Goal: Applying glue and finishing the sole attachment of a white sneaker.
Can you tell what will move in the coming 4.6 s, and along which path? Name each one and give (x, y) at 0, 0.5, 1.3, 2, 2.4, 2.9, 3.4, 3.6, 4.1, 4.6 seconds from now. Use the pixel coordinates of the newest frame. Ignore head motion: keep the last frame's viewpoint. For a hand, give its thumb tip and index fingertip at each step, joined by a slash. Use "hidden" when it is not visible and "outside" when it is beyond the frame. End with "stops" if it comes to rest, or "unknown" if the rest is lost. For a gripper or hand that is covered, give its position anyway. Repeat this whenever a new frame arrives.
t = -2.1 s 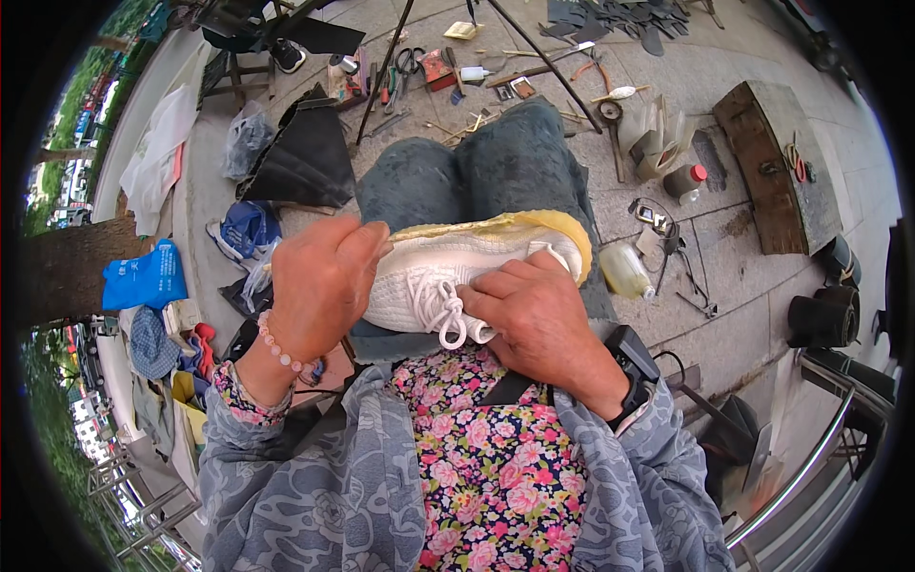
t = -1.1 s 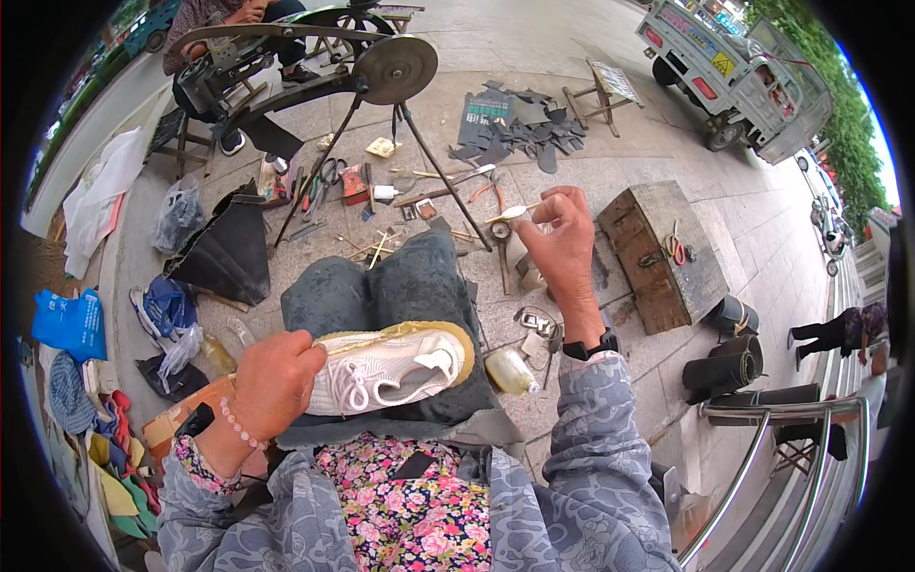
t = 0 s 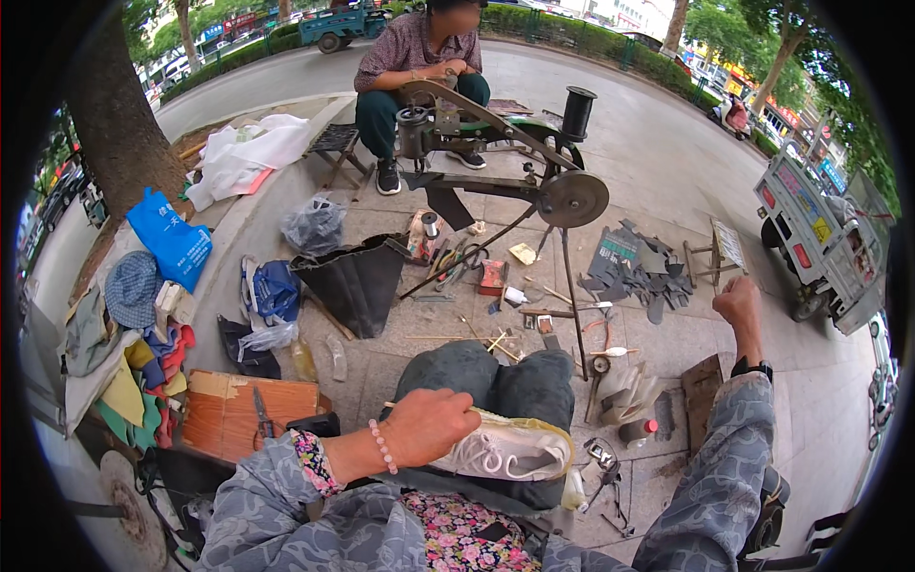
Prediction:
thin wooden glue stick: (483, 419) (487, 416) (479, 420) (483, 435) (487, 421) (474, 428) (506, 446) (506, 437) (469, 421) (492, 431)
left hand: (456, 430)/(459, 427) (460, 427)/(462, 425) (448, 428)/(455, 419) (448, 447)/(462, 435) (454, 422)/(472, 417) (433, 435)/(451, 428) (473, 462)/(485, 448) (470, 443)/(486, 435) (434, 422)/(449, 420) (458, 434)/(473, 431)
right hand: (729, 299)/(728, 299) (805, 247)/(813, 250) (511, 484)/(511, 463) (503, 490)/(505, 481) (502, 484)/(498, 461) (499, 488)/(495, 465) stops

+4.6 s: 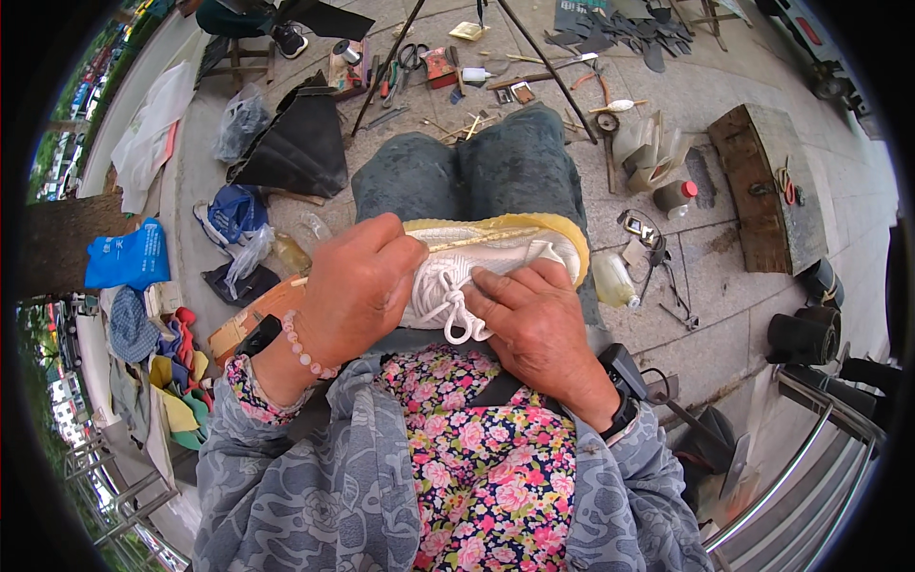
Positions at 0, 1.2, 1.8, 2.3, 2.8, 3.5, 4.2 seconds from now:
thin wooden glue stick: (446, 245) (400, 235) (458, 235) (443, 232) (388, 236) (388, 245) (416, 255)
left hand: (400, 266)/(416, 255) (370, 254)/(386, 240) (419, 244)/(426, 236) (419, 239)/(421, 233) (369, 245)/(372, 238) (354, 258)/(369, 239) (384, 265)/(389, 258)
right hand: (494, 325)/(473, 292) (496, 327)/(476, 297) (500, 333)/(480, 303) (501, 335)/(479, 307) (500, 335)/(477, 307) (501, 345)/(482, 316) (503, 350)/(484, 320)

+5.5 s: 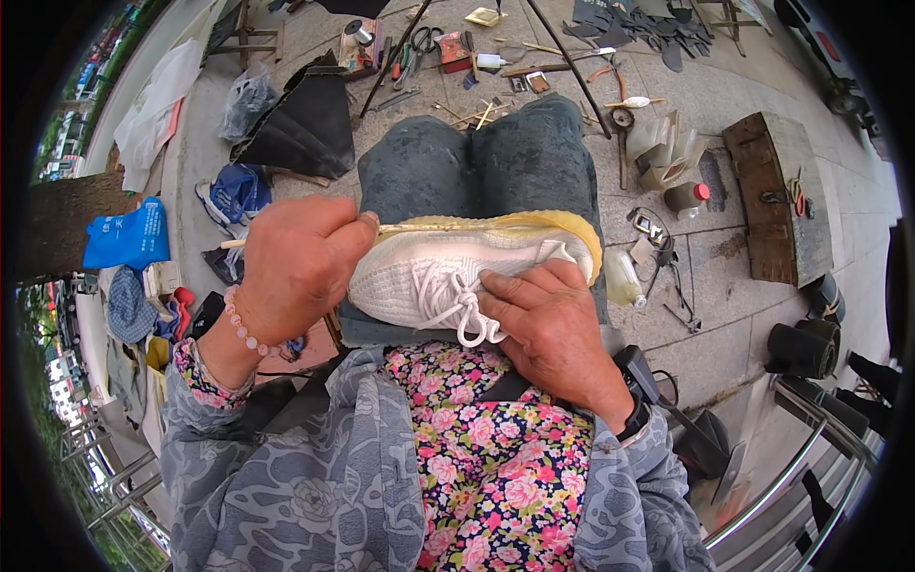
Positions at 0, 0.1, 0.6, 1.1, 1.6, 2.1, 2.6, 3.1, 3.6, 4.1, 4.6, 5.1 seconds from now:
white sneaker with yellow sole: (472, 269) (471, 269) (470, 272) (469, 274) (474, 283) (478, 279) (478, 280) (483, 273) (477, 271) (487, 257) stops
thin wooden glue stick: (383, 229) (406, 224) (412, 222) (421, 228) (425, 235) (424, 243) (431, 255) (446, 258) (438, 233) (334, 178) stops
left hand: (360, 243)/(366, 230) (377, 239)/(385, 226) (382, 232)/(390, 218) (390, 228)/(385, 231) (383, 254)/(401, 238) (380, 265)/(396, 250) (390, 269)/(405, 259) (403, 289)/(415, 269) (395, 251)/(416, 233) (321, 233)/(338, 222) (327, 228)/(346, 219) (324, 223)/(343, 214)
right hand: (505, 333)/(487, 303) (506, 332)/(487, 302) (508, 332)/(485, 301) (508, 333)/(486, 302) (512, 353)/(489, 317) (512, 349)/(490, 314) (511, 346)/(491, 312) (508, 339)/(490, 310) (503, 336)/(485, 306) (640, 297)/(655, 273) (620, 297)/(632, 293) (638, 308)/(627, 308)

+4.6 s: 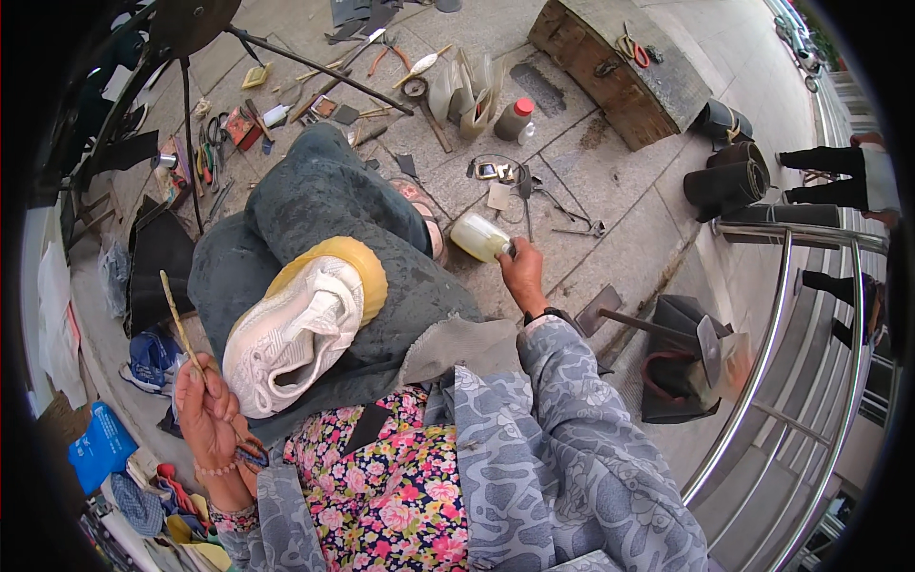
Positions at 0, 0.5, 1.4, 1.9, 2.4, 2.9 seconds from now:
thin wooden glue stick: (182, 332) (178, 328) (179, 330) (174, 316) (127, 253) (103, 327)
translucent plastic glue jug: (479, 237) (479, 237) (471, 234) (528, 220) (380, 378) (441, 328)
left hand: (192, 372)/(202, 354) (189, 369)/(199, 351) (188, 373)/(199, 356) (167, 364)/(167, 332) (213, 360)/(211, 294) (161, 361)/(167, 327)
right hand: (499, 253)/(510, 242) (524, 251)/(515, 256) (488, 243)/(477, 232) (548, 217)/(569, 220) (489, 307)/(509, 268) (444, 378)/(440, 294)

